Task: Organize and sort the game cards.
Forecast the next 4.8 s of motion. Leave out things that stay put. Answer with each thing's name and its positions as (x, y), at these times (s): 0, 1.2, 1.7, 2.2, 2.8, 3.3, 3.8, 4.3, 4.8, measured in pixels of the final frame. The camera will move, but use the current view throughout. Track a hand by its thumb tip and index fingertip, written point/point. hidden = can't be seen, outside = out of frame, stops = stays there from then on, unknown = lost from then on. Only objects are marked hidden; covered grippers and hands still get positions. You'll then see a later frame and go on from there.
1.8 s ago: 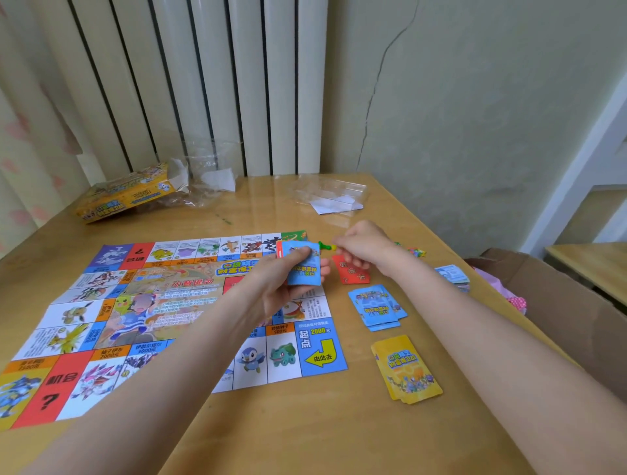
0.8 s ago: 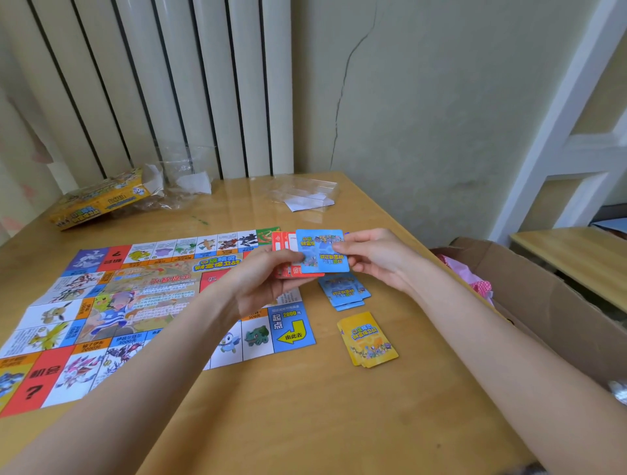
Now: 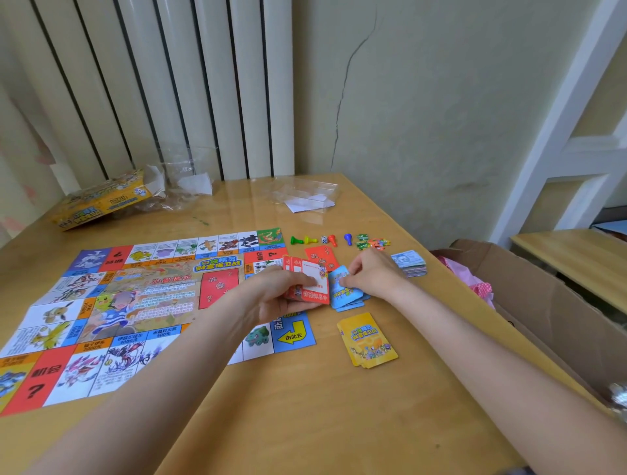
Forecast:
bunch of red game cards: (308, 280) (311, 261) (310, 258) (315, 246) (315, 245) (312, 249) (313, 247) (317, 247) (323, 240)
bunch of yellow game cards: hidden hidden hidden hidden hidden hidden (268, 238) (276, 237) (291, 234)
left hand: (316, 287)/(318, 279) (314, 268)/(320, 258) (311, 257)/(317, 253) (305, 248)/(315, 245) (304, 253)/(310, 245) (309, 252)/(316, 245) (303, 244)/(312, 239) (305, 245)/(320, 241) (305, 225)/(317, 229)
right hand: (341, 283)/(352, 282) (327, 255)/(331, 250) (325, 253)/(329, 253) (333, 238)/(333, 241) (334, 241)/(333, 243) (327, 243)/(326, 244) (324, 239)/(325, 241) (326, 239)/(325, 240) (332, 229)/(334, 230)

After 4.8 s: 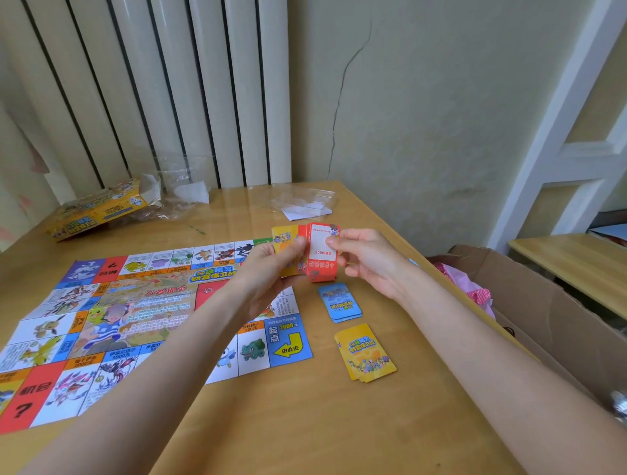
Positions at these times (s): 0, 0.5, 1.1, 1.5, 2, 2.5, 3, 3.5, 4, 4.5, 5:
bunch of red game cards: (319, 252) (324, 246) (319, 266) stops
bunch of yellow game cards: (287, 245) (291, 233) (285, 241) (299, 242) (300, 245) (322, 260) (350, 287) (371, 359) stops
blue game card: hidden hidden hidden hidden hidden (289, 258) (303, 279) (304, 281) (336, 269) (339, 302) (343, 312)
left hand: (301, 236)/(313, 240) (288, 224)/(298, 233) (283, 233)/(289, 241) (298, 234)/(302, 241) (301, 236)/(311, 242) (315, 268)/(327, 261) (309, 284)/(321, 279) (311, 279)/(316, 278) (328, 275)/(330, 284) (317, 289)/(321, 295) (312, 268)/(321, 273)
right hand: (329, 239)/(330, 241) (327, 239)/(330, 239) (333, 264)/(316, 263) (336, 258)/(325, 250) (315, 233)/(317, 244) (325, 254)/(334, 252) (354, 290)/(357, 279) (365, 356)/(373, 327) (339, 268)/(345, 271) (339, 291)/(352, 286) (386, 238)/(377, 246)

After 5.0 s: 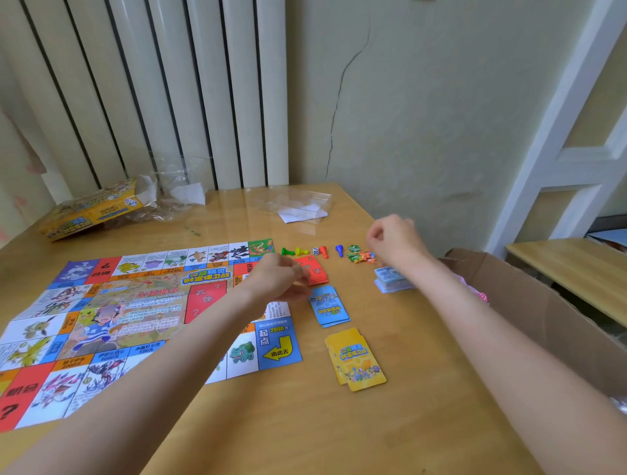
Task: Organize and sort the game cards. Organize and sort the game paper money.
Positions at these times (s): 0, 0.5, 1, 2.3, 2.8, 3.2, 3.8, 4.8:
stack of paper money: (393, 278) (399, 277) (402, 278) (398, 282) (399, 284) (413, 264) (417, 270) (376, 279)
left hand: (304, 271)/(313, 276) (396, 276)/(383, 279) (397, 290)/(387, 280) (392, 291)/(383, 279) (393, 292)/(380, 277) (399, 293)/(386, 272) (386, 284)/(380, 283) (378, 291)/(373, 273)
right hand: (379, 242)/(370, 250) (393, 282)/(374, 277) (393, 286)/(382, 270) (395, 288)/(385, 270) (399, 288)/(387, 273) (417, 266)/(409, 259) (412, 268)/(404, 263) (380, 287)/(366, 268)

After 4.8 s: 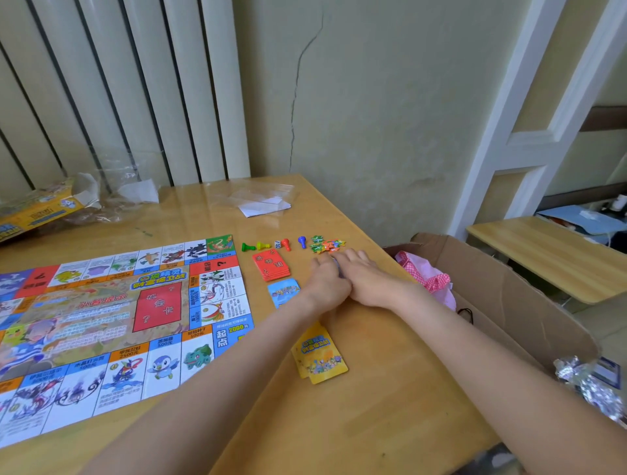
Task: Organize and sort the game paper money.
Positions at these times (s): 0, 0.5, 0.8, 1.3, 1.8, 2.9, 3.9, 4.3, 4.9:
stack of paper money: (338, 268) (317, 225) (304, 231) (297, 229) (273, 243) (301, 231) (297, 258) (285, 253) (273, 253)
blue paper bill: hidden hidden hidden hidden hidden hidden (305, 260) (327, 250) (334, 262)
green paper bill: hidden hidden hidden hidden hidden hidden hidden (319, 255) (293, 251)
left hand: (340, 281)/(335, 262) (313, 224)/(330, 224) (302, 230)/(321, 226) (296, 230)/(311, 226) (283, 239)/(293, 229) (306, 226)/(320, 222) (308, 259)/(305, 248) (303, 255)/(303, 250) (290, 256)/(285, 248)
right hand: (343, 276)/(329, 257) (311, 226)/(314, 220) (305, 230)/(304, 229) (308, 225)/(299, 238) (314, 215)/(315, 195) (305, 226)/(305, 216) (328, 233)/(326, 242) (328, 246)/(329, 247) (347, 248)/(344, 246)

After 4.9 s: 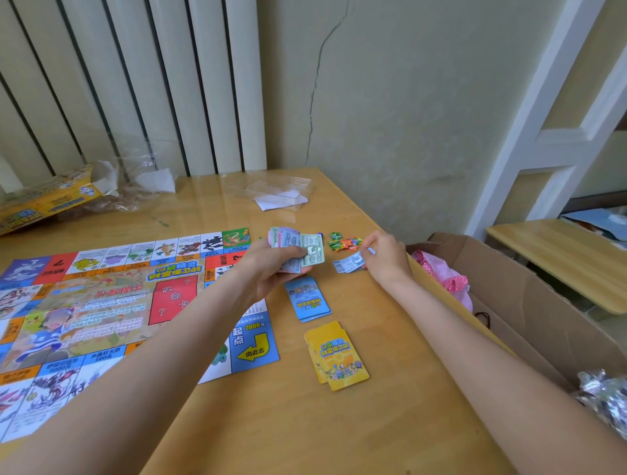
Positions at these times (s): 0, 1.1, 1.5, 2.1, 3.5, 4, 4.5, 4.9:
stack of paper money: (291, 249) (315, 269) (328, 268) (315, 257) (330, 265) (338, 274) (333, 283) (335, 280)
green paper bill: (312, 249) (369, 287) stops
blue paper bill: hidden hidden hidden (360, 249) hidden hidden (363, 269) (363, 269)
pink paper bill: hidden hidden hidden hidden (335, 273) (360, 286) (386, 314) (387, 315)
left hand: (309, 253)/(304, 245) (326, 245)/(325, 263) (333, 255)/(351, 255) (324, 263)/(334, 259) (345, 255)/(352, 265) (347, 281)/(358, 272) (338, 290)/(341, 281) (349, 289)/(350, 276)
right hand: (367, 247)/(363, 245) (381, 281)/(385, 280) (336, 251)/(343, 249) (358, 238)/(372, 247) (340, 255)/(347, 261) (362, 281)/(364, 269) (387, 306)/(391, 297) (361, 285)/(371, 281)

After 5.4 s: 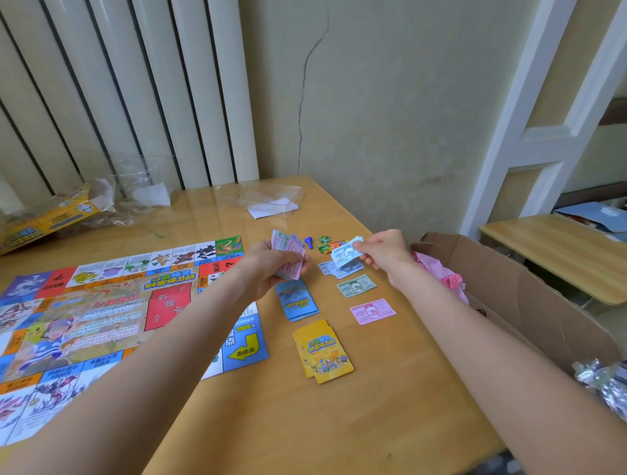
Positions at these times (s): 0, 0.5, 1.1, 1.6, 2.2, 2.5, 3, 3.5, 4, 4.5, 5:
stack of paper money: (288, 255) (309, 255) (305, 255) (312, 256) (311, 269) (319, 283) (314, 272) (322, 284) (326, 297) (328, 289) (327, 288)
blue paper bill: (347, 253) (341, 266) (338, 266) (345, 264) stops
pink paper bill: hidden hidden hidden (319, 259) (360, 297) (375, 312) stops
purple paper bills: hidden hidden hidden hidden (316, 275) (325, 289) (337, 278) (350, 295) (398, 344) (388, 340) (388, 341)
left hand: (300, 259)/(302, 252) (321, 259)/(311, 253) (315, 260)/(310, 256) (327, 260)/(330, 258) (322, 273)/(330, 270) (329, 289)/(332, 280) (327, 273)/(338, 270) (343, 288)/(345, 285) (345, 300)/(348, 299) (345, 292)/(345, 294) (347, 292)/(343, 292)
right hand: (353, 246)/(359, 252) (340, 261)/(348, 248) (346, 269)/(333, 256) (328, 243)/(327, 245) (371, 289)/(365, 280) (374, 302)/(374, 291) (341, 274)/(348, 266) (350, 283)/(366, 288) (396, 330)/(425, 336) (360, 290)/(373, 298) (373, 340)/(364, 327)

